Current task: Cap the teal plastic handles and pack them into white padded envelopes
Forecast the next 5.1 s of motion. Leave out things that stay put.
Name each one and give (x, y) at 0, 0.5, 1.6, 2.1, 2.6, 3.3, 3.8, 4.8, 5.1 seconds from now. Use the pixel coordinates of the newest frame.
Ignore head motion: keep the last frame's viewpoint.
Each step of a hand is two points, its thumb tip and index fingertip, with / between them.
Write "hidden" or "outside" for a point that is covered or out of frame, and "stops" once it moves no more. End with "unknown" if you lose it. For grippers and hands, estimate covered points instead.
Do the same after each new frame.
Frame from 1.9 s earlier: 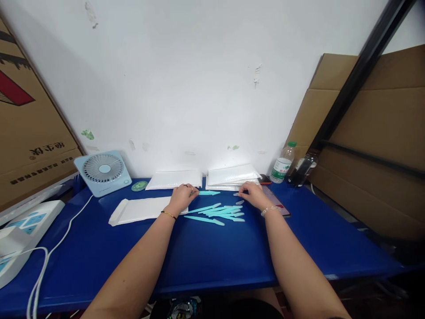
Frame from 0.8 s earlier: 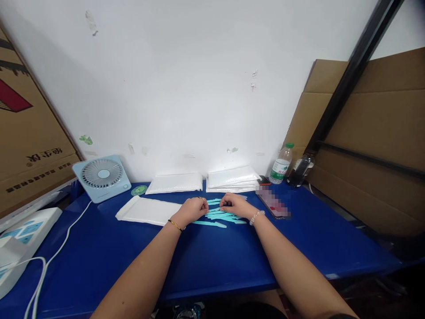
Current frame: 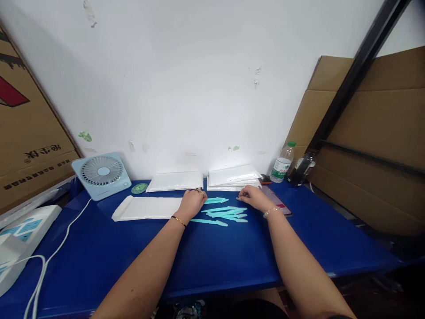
teal plastic handle: hidden hidden (228, 223) (228, 223) (228, 223) (228, 223) (228, 223) (210, 200) hidden
teal plastic handle: hidden hidden (230, 221) (230, 221) (230, 221) (222, 202) (213, 202) hidden hidden
teal plastic handle: hidden hidden (226, 216) (222, 211) (211, 200) hidden hidden hidden hidden
left hand: (205, 198)/(206, 201) (213, 205)/(211, 209) (203, 196)/(203, 198) (218, 211)/(216, 210) (206, 201)/(205, 199) (208, 203)/(206, 205) (204, 199)/(202, 201) (206, 201)/(204, 197) (210, 221)/(208, 219)
right hand: (240, 197)/(241, 198) (229, 206)/(229, 206) (242, 197)/(244, 198) (234, 217)/(235, 215) (241, 197)/(243, 198) (237, 202)/(241, 207) (239, 192)/(240, 195) (244, 193)/(245, 196) (240, 194)/(240, 197)

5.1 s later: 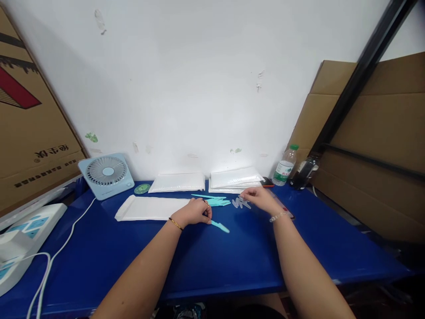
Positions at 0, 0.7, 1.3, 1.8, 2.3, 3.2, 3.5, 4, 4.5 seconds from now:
teal plastic handle: (216, 224) (211, 190) (212, 195) (212, 196) (216, 198) (222, 228) stops
teal plastic handle: hidden hidden hidden hidden hidden (214, 203) (214, 198) (217, 197) (220, 219)
left hand: (211, 223)/(209, 221) (207, 193)/(208, 197) (210, 196)/(210, 200) (210, 197)/(209, 201) (212, 199)/(212, 203) (210, 205)/(210, 202) (208, 199)/(208, 200) (209, 198)/(210, 200) (217, 213)/(215, 213)
right hand: (242, 196)/(241, 200) (246, 188)/(244, 186) (234, 191)/(233, 190) (234, 189)/(232, 189) (228, 192)/(229, 194) (235, 202)/(235, 204) (236, 192)/(236, 195) (232, 193)/(231, 191) (242, 196)/(241, 197)

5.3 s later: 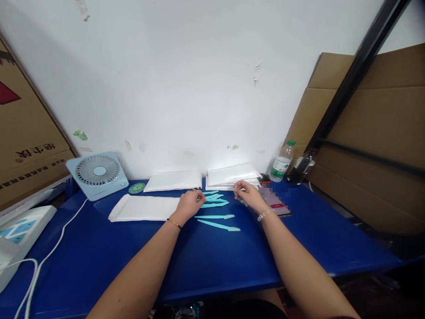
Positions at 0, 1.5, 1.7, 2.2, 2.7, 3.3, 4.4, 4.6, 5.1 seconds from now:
teal plastic handle: (210, 198) (219, 223) (219, 223) (219, 223) (219, 223) (219, 223) (219, 223) (219, 223) hidden
teal plastic handle: hidden (214, 205) (214, 205) (214, 205) (216, 208) (214, 213) hidden hidden hidden
left hand: (205, 199)/(204, 201) (208, 206)/(206, 204) (204, 206)/(203, 206) (205, 201)/(203, 202) (212, 209)/(208, 211) (203, 203)/(202, 208) (202, 202)/(203, 205) stops
right hand: (234, 189)/(234, 188) (241, 196)/(242, 196) (238, 199)/(239, 201) (227, 197)/(228, 200) (225, 207)/(224, 209) (241, 203)/(240, 204) (243, 198)/(241, 199) (240, 198)/(238, 202) (233, 200)/(230, 202)

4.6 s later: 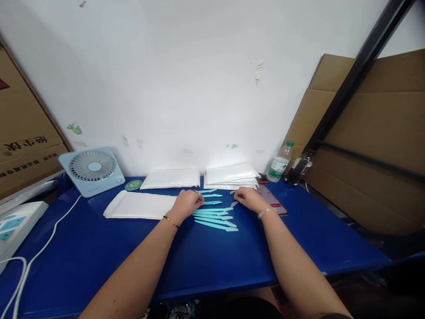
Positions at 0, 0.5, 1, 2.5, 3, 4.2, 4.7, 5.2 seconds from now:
left hand: (201, 202)/(202, 206) (202, 200)/(200, 203) (205, 201)/(205, 204) (204, 203)/(203, 207) (210, 205)/(208, 209) (198, 199)/(198, 200) (200, 201)/(200, 202) (203, 198)/(203, 194)
right hand: (238, 198)/(235, 201) (231, 199)/(228, 201) (222, 201)/(219, 203) (229, 204)/(226, 203) (224, 207)/(220, 205) (228, 200)/(228, 199) (226, 203)/(227, 202) (238, 189)/(236, 191)

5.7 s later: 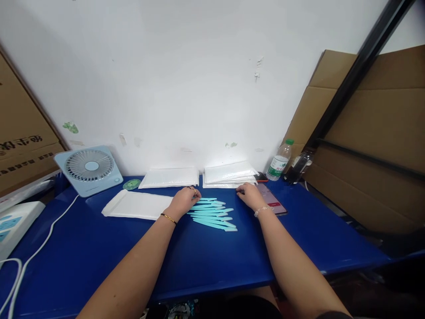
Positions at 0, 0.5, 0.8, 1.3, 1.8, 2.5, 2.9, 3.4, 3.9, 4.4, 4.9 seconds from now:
white padded envelope: (139, 206) (139, 206) (139, 206) (139, 206) (139, 206) (139, 206) (139, 206) (139, 206) (153, 210) (220, 229) (200, 213)
bunch of teal plastic handles: (212, 214) (212, 214) (212, 214) (212, 214) (212, 214) (211, 210) (222, 202) (227, 206) (230, 193) (235, 196) (226, 200)
teal plastic handle: (205, 199) (205, 200) (206, 187) (212, 189) (212, 197) hidden hidden hidden hidden hidden hidden
clear plastic cap: (238, 192) (231, 194) (229, 197) (225, 186) (221, 195) hidden hidden hidden hidden hidden hidden
left hand: (197, 198)/(200, 199) (198, 201)/(198, 202) (199, 189)/(200, 191) (206, 192)/(206, 200) (211, 203)/(211, 196) (206, 216)/(207, 212) (214, 211)/(215, 206) (235, 232)/(232, 225) (141, 199)/(128, 199) (193, 192)/(191, 195) (216, 207)/(195, 171)
right hand: (239, 192)/(236, 191) (234, 197)/(230, 192) (233, 197)/(233, 198) (230, 187)/(227, 186) (223, 196)/(220, 197) (219, 215)/(214, 211) (233, 185)/(225, 174) (218, 206)/(214, 213) (221, 187)/(219, 191) (226, 188)/(228, 201) (218, 192)/(216, 198)

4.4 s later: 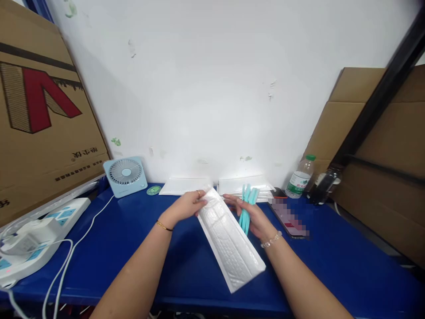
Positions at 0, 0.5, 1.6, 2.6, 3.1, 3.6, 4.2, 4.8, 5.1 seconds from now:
white padded envelope: (229, 239) (211, 220) (229, 205) (201, 193) (209, 207) (232, 193) (246, 183) stops
white padded envelope: (186, 185) (186, 185) (186, 185) (186, 185) (186, 185) (186, 185) (189, 187) (204, 199) (207, 196)
bunch of teal plastic handles: (247, 209) (237, 212) (273, 193) hidden hidden hidden hidden hidden hidden
left hand: (206, 201)/(204, 204) (228, 218)/(210, 182) (227, 212)/(230, 192) (215, 197)/(208, 179) (209, 197)/(223, 196) (182, 190)/(183, 190) (184, 190)/(184, 191) (180, 182)/(183, 180) (191, 176)/(184, 170)
right hand: (238, 200)/(240, 213) (230, 204)/(228, 209) (269, 181)/(263, 191) (211, 166)/(209, 160) (215, 188)/(226, 190) unknown

